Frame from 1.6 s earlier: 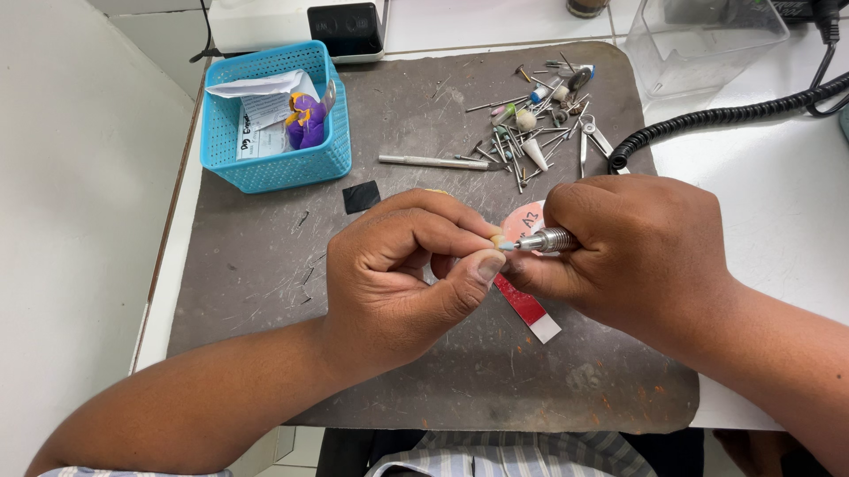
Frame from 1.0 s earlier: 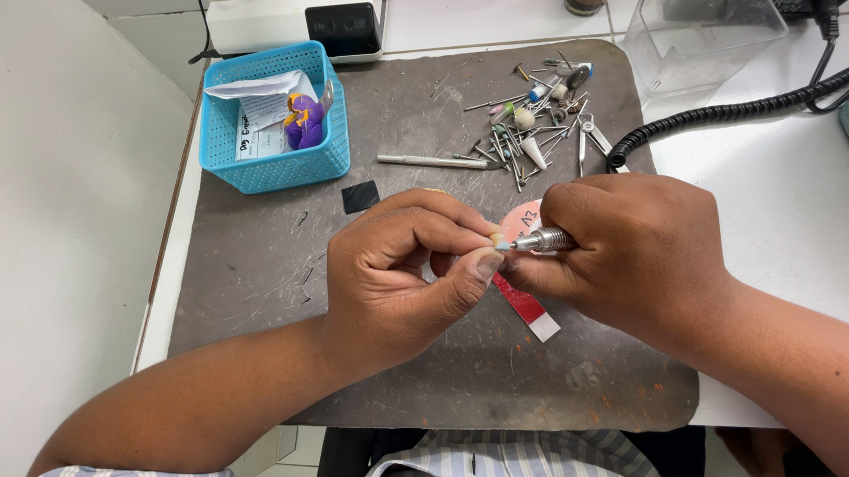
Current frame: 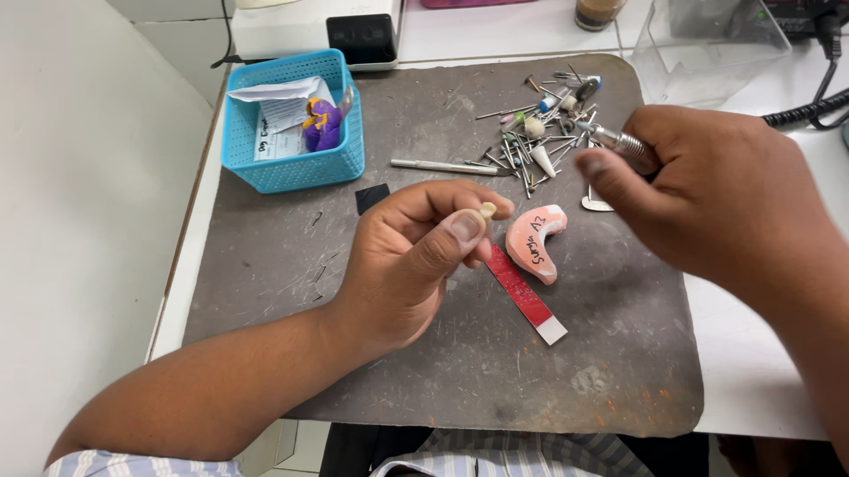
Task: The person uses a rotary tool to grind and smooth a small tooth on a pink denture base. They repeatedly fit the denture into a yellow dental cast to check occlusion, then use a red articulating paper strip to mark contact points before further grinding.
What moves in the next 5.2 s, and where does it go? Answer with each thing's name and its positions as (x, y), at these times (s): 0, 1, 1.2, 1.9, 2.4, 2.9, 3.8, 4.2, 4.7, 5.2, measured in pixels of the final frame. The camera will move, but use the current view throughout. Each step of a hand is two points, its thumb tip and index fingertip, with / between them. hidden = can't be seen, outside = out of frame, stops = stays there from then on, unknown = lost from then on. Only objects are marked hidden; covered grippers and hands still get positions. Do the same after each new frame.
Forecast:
rotary handpiece with coiled cord: (629, 147) (601, 220) (609, 225) stops
small tooth crown: (488, 209) (514, 230) (515, 234) (520, 258) (517, 237) (536, 179) (515, 199) (511, 193) (521, 197) (521, 197)
yellow dental cast: (447, 195) (447, 195) (447, 195) (447, 195) (447, 210) (447, 220) (499, 232) (500, 226) (508, 230) (509, 232)
left hand: (462, 223)/(482, 218) (496, 245)/(500, 241) (500, 259)/(492, 248) (517, 277)/(506, 262) (495, 245)/(505, 243) (445, 224)/(450, 177) (500, 229)/(510, 189) (477, 202)/(492, 176) (491, 217)/(496, 184) (492, 218)/(494, 184)
right hand: (595, 163)/(652, 181) (578, 243)/(607, 185) (556, 246)/(556, 199) (541, 262)/(541, 243) (515, 256)/(526, 227) (531, 189)/(550, 172) (520, 212)/(533, 192) (516, 229)/(523, 183) (526, 221)/(532, 188) (524, 223)/(527, 191)

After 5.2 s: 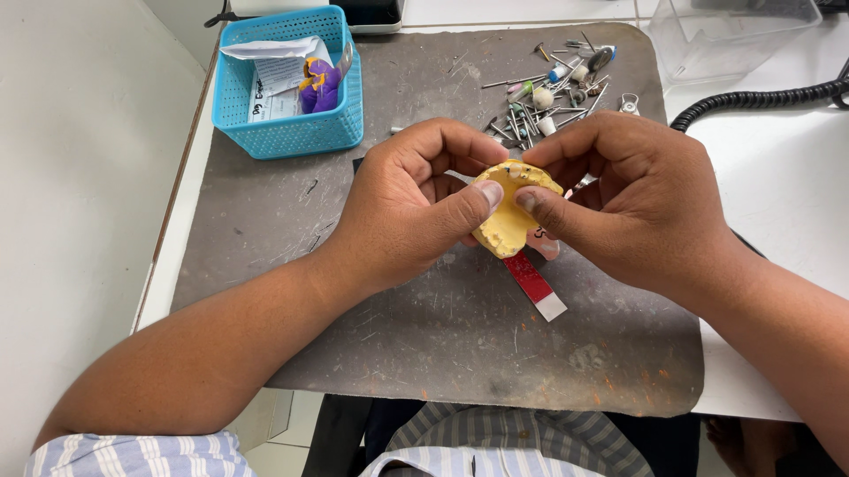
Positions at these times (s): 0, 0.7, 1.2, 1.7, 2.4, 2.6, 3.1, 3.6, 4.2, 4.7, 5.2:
small tooth crown: (525, 171) (515, 183) (510, 209) (509, 180) (507, 142) (507, 132) hidden hidden (537, 251) (532, 230) (480, 179)
yellow dental cast: (511, 207) (509, 214) (512, 215) (508, 194) (479, 161) (490, 164) (501, 169) (512, 167) (513, 238) (509, 219) (488, 169)
pink dental cast: (544, 242) (544, 242) (544, 242) (544, 242) (574, 153) (572, 136) (540, 180) (547, 187) (522, 280) (518, 265) (509, 207)
left hand: (495, 191)/(498, 158) (495, 193)/(498, 170) (498, 233)/(492, 216) (463, 155)/(531, 162) (429, 128)/(488, 108) (446, 139)/(501, 106) (468, 176)/(515, 111) (483, 207)/(512, 118) (512, 314)/(536, 196) (523, 320)/(535, 182) (521, 265)/(501, 139)
right hand: (527, 199)/(531, 166) (527, 207)/(534, 175) (520, 222)/(548, 192) (553, 175)/(546, 148) (563, 213)/(588, 123) (541, 227)/(610, 80) (522, 266)/(571, 157) (522, 252)/(557, 192) (533, 285)/(608, 242) (535, 283)/(592, 241) (515, 260)/(577, 194)

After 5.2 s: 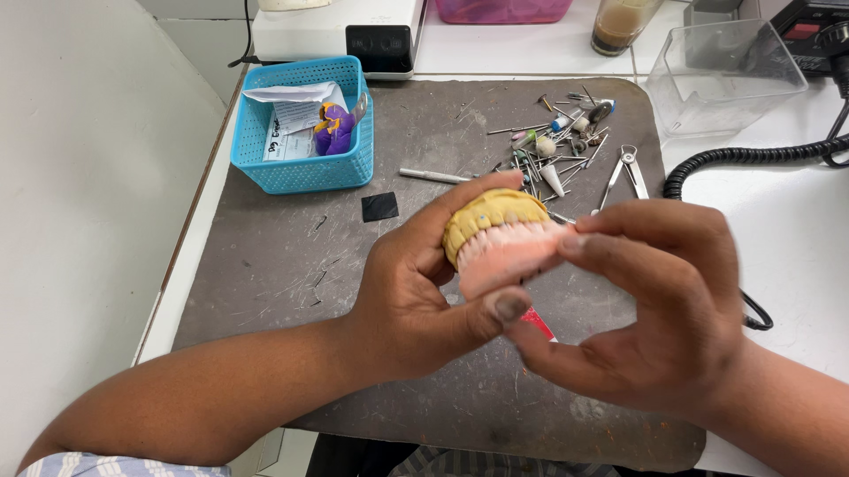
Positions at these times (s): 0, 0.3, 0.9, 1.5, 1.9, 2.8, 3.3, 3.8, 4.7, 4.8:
small tooth crown: (484, 223) (500, 218) (493, 186) (501, 193) (528, 218) (544, 210) (528, 225) (523, 247) (499, 231) (500, 221)
yellow dental cast: (492, 216) (505, 212) (493, 233) (507, 239) (539, 259) (472, 226) (454, 213) stops
pink dental cast: (512, 258) (525, 256) (582, 191) hidden hidden (526, 246) stops
left hand: (522, 312)/(505, 185) (463, 221)/(522, 170) (418, 191)/(497, 184) (435, 202)/(504, 190) (483, 233)/(539, 209) (451, 194)/(468, 184) (514, 252)/(511, 226) (515, 260)/(512, 261) (504, 245)/(505, 228) (499, 240)/(506, 213)
right hand: (517, 301)/(578, 242) (496, 301)/(571, 216) (574, 234)/(630, 171) (573, 232)/(558, 200) (585, 252)/(587, 197) (548, 223)/(564, 202) (530, 239)/(545, 221) (529, 259)/(532, 232) (606, 255)/(624, 201) (617, 281)/(630, 228)

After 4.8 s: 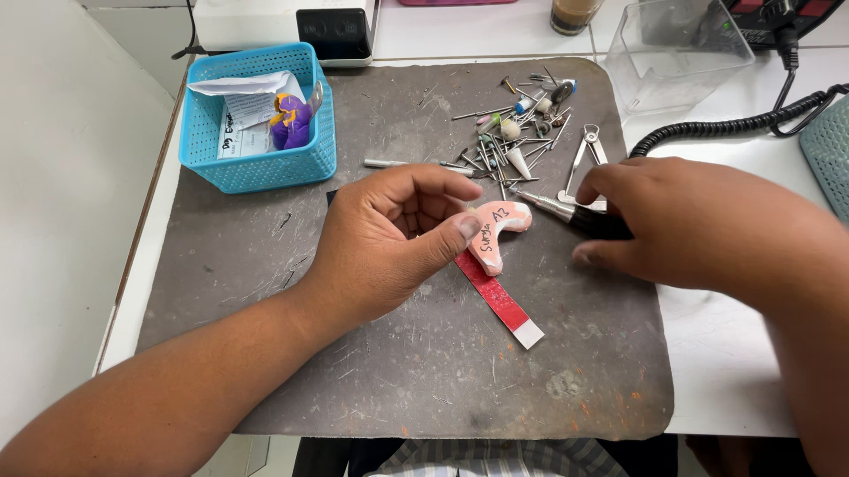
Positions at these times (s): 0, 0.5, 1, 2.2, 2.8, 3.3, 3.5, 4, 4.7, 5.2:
rotary handpiece with coiled cord: (593, 221) (604, 138) (559, 217) (545, 260) stops
small tooth crown: (470, 208) (484, 223) (490, 236) (495, 271) stops
left hand: (470, 227)/(476, 199) (481, 247)/(499, 218) (487, 263)/(494, 228) (495, 293)/(485, 271) (496, 300)/(488, 273) stops
right hand: (588, 260)/(597, 207) (600, 165)/(619, 166) (524, 262)/(571, 231) (489, 315)/(579, 280) (483, 316)/(569, 276) (481, 319)/(571, 283) (485, 317)/(564, 280) stops

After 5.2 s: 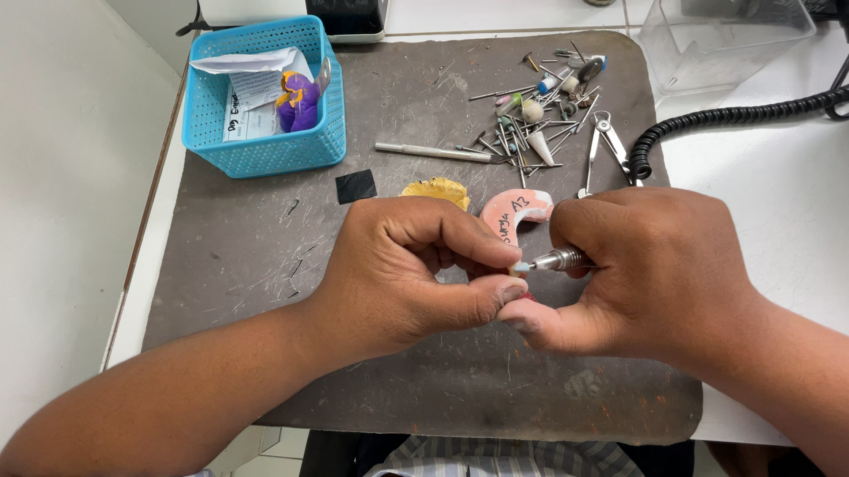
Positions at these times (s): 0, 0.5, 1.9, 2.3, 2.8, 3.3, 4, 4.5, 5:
rotary handpiece with coiled cord: (566, 258) (563, 265) (569, 259) (571, 248) (585, 244) (586, 246) (572, 249) (569, 253) (576, 245)
small tooth crown: (515, 269) (515, 272) (517, 267) (517, 264) (525, 249) (519, 252) (515, 257) (513, 255) (517, 247)
left hand: (513, 295)/(508, 266) (512, 297)/(508, 268) (513, 291)/(512, 266) (510, 287)/(509, 259) (512, 270)/(517, 245) (510, 272)/(505, 256) (504, 279)/(502, 260) (502, 279)/(501, 256) (505, 269)/(508, 244)
right hand: (497, 308)/(588, 269) (505, 315)/(587, 271) (503, 307)/(591, 267) (512, 305)/(593, 260) (510, 299)/(611, 264) (502, 300)/(615, 270) (493, 298)/(615, 275) (495, 298)/(611, 278) (496, 296)/(608, 264)

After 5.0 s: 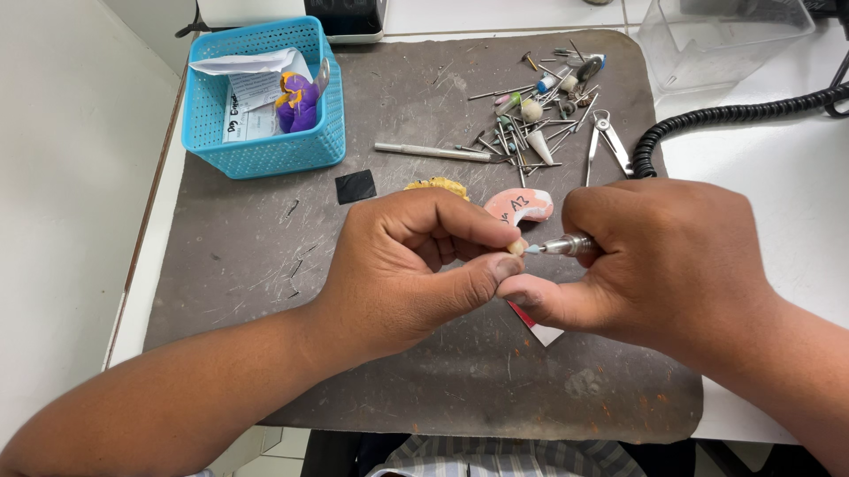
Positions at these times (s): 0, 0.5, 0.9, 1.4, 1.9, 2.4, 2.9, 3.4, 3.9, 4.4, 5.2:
rotary handpiece with coiled cord: (576, 244) (579, 252) (577, 254) (575, 255) (573, 256) (579, 242) (582, 245) (573, 256) (567, 261) (573, 255) (574, 253)
small tooth crown: (516, 246) (524, 257) (525, 261) (523, 261) (523, 262) (521, 247) (522, 254) (515, 258) (515, 264) (518, 260) (520, 257)
left hand: (504, 269)/(508, 244) (507, 283)/(517, 252) (510, 279)/(517, 254) (509, 281)/(513, 259) (509, 281)/(514, 262) (502, 266)/(518, 240) (508, 271)/(517, 203) (503, 282)/(487, 226) (508, 286)/(498, 228) (514, 282)/(513, 222) (514, 284)/(518, 221)
right hand: (496, 295)/(608, 263) (501, 300)/(615, 268) (501, 300)/(613, 267) (502, 305)/(612, 267) (508, 310)/(612, 269) (498, 287)/(614, 262) (512, 295)/(610, 264) (498, 304)/(590, 267) (500, 306)/(584, 269) (507, 302)/(597, 267) (505, 299)/(598, 268)

